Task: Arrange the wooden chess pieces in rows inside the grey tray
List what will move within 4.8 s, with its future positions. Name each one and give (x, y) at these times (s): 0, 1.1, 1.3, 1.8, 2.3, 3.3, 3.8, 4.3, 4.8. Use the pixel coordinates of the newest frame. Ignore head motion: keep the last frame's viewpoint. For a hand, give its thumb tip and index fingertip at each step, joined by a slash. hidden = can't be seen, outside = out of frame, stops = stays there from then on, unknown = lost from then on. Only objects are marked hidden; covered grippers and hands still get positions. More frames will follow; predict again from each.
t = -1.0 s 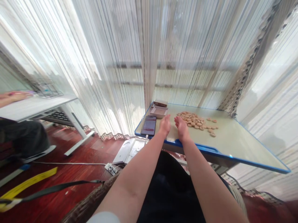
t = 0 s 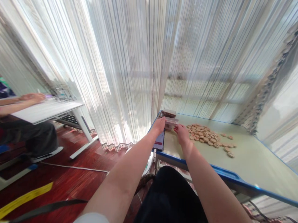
grey tray: (171, 124) (226, 143) (226, 149) (219, 157) (222, 153) stops
left hand: (164, 117)/(167, 122) (202, 129)/(202, 127) (205, 134)/(205, 131) (204, 138)/(201, 139) (206, 127)/(205, 128) (208, 135)/(206, 138) (208, 135)/(203, 138) (206, 136)/(203, 129) (201, 134)/(194, 126)
right hand: (178, 124)/(178, 125) (245, 152)/(245, 152) (243, 160)/(244, 161) (232, 164)/(230, 163) (217, 137)/(215, 137) (216, 137)/(217, 141) (215, 140)/(211, 137) (214, 137)/(208, 132) (213, 141)/(208, 136)

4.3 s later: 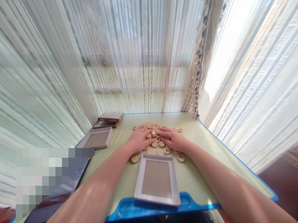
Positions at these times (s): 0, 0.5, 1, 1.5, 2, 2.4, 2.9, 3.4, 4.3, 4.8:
grey tray: (157, 179) (157, 179) (157, 179) (157, 179) (157, 179) (157, 179) (157, 179) (157, 179) (157, 179) (152, 165)
pile of wooden chess pieces: (154, 136) (150, 135) (151, 131) (149, 131) (154, 130) (152, 130) (152, 130) (151, 130) (152, 131) (153, 128)
left hand: (154, 140)/(152, 130) (147, 140)/(142, 129) (146, 133)/(142, 126) (143, 147)/(136, 130) (147, 134)/(147, 130) (142, 133)/(143, 133) (142, 134)/(146, 132) unknown
right hand: (162, 139)/(156, 133) (160, 146)/(155, 139) (160, 131)/(156, 131) (162, 133)/(158, 132) (158, 143)/(155, 142) (156, 142)/(151, 136) (157, 138)/(154, 137) (159, 149)/(157, 146) (160, 147)/(157, 143) (159, 141)/(162, 144)

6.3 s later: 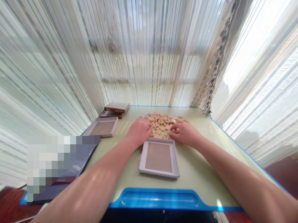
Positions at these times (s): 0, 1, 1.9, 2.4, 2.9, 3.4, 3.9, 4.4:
left hand: (152, 126)/(152, 130) (162, 138)/(161, 138) (151, 126)/(155, 127) (150, 129)/(157, 127) (150, 128)/(157, 128) (155, 130)/(154, 130) (155, 130)/(155, 128) (155, 129)/(155, 131)
right hand: (169, 132)/(171, 132) (169, 132)/(169, 134) (170, 130)/(168, 127) (169, 131)/(168, 131) (176, 129)/(170, 131) (168, 138)/(167, 135) (171, 129)/(174, 134) (173, 140)/(171, 140)

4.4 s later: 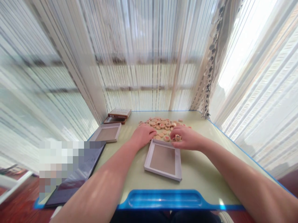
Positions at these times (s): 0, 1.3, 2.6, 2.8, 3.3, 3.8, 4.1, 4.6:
grey tray: (163, 160) (163, 160) (163, 160) (163, 160) (158, 155) stops
round wooden chess piece: hidden hidden (162, 130) (162, 133) (161, 144) (161, 141) (161, 146) (161, 148)
left hand: (156, 132)/(156, 134) (157, 132)/(161, 132) (159, 133)/(166, 127) (154, 135)/(158, 132) (152, 138)/(157, 138) stops
right hand: (174, 142)/(172, 142) (163, 134)/(162, 133) (165, 132)/(165, 128) (165, 136)/(164, 131) (165, 145)/(161, 144) (163, 140)/(165, 141) (163, 142)/(165, 145) (159, 153)/(162, 149)

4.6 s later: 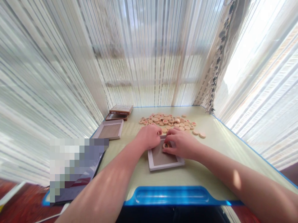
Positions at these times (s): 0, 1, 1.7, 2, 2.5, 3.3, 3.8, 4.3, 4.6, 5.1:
round wooden chess piece: (166, 146) (169, 140) stops
left hand: (157, 135)/(161, 136) (156, 136)/(162, 136) (156, 133)/(161, 133) (160, 128)/(164, 126) (166, 126)/(163, 121) (165, 124)/(166, 122) (164, 122)/(166, 122) (166, 125)/(167, 122) (165, 124)/(165, 124) (160, 126)/(162, 128)
right hand: (165, 150)/(167, 146) (168, 144)/(169, 139) (172, 131)/(174, 137) (182, 122)/(178, 119) (177, 126)/(175, 125) (171, 125)/(171, 129) (170, 132)/(172, 137) (169, 139)/(168, 141) (169, 137)/(167, 139) (168, 141)/(168, 140)

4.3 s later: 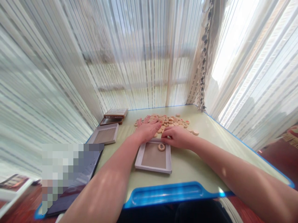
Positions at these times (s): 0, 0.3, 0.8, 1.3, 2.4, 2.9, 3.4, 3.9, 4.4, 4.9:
round wooden chess piece: (162, 147) (162, 147) (164, 140) stops
left hand: (159, 125)/(161, 122) (159, 124)/(159, 124) (154, 126)/(157, 129) (151, 127)/(155, 128) (153, 123)/(154, 124) (163, 128)/(163, 120) (164, 125)/(165, 122) (164, 125)/(166, 126) (164, 125)/(164, 124) (164, 130)/(166, 128)
right hand: (163, 139)/(163, 141) (163, 137)/(162, 139) (162, 141)/(162, 140) (166, 138)/(165, 138) (165, 138)/(165, 138) (166, 131)/(163, 126) (166, 127)/(166, 123) (165, 131)/(165, 127) (165, 132)/(167, 127) (166, 135)/(166, 131)

